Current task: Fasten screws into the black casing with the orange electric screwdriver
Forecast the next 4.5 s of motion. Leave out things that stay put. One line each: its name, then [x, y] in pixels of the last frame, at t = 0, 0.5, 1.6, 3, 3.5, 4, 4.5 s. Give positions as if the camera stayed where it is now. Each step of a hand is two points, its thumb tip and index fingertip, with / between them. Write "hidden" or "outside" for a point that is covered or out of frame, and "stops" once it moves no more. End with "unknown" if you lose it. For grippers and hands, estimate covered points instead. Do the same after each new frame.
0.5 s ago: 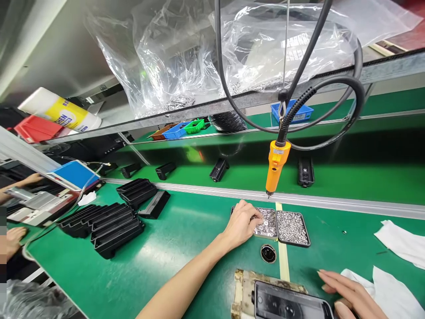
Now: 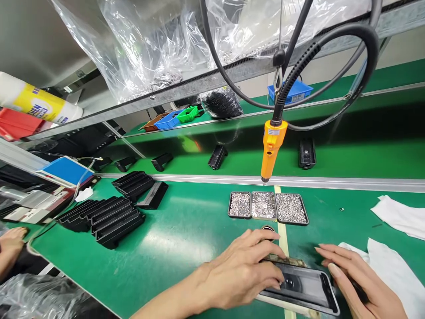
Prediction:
left hand: [280, 287]/[284, 283] outside/[282, 284] outside/[291, 285] [278, 285]/[278, 283] [275, 282]/[278, 287] [270, 282]/[277, 288] [281, 285]/[285, 287]
right hand: [330, 273]/[321, 254] [329, 269]/[320, 254] [327, 267]/[318, 254] [326, 268]/[316, 255] stops

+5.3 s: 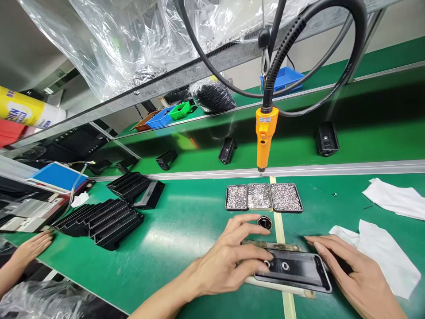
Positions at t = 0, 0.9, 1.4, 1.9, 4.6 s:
orange electric screwdriver: [265, 137] [265, 137] [265, 137] [265, 137] [259, 196]
left hand: [267, 273]/[275, 263] [258, 267]/[267, 272] [258, 200]/[261, 204] [237, 199]/[237, 198] [282, 285]/[268, 246]
right hand: [317, 249]/[307, 237] [316, 250]/[306, 241] [318, 250]/[309, 241] [308, 205]/[302, 193] [264, 178]/[264, 182]

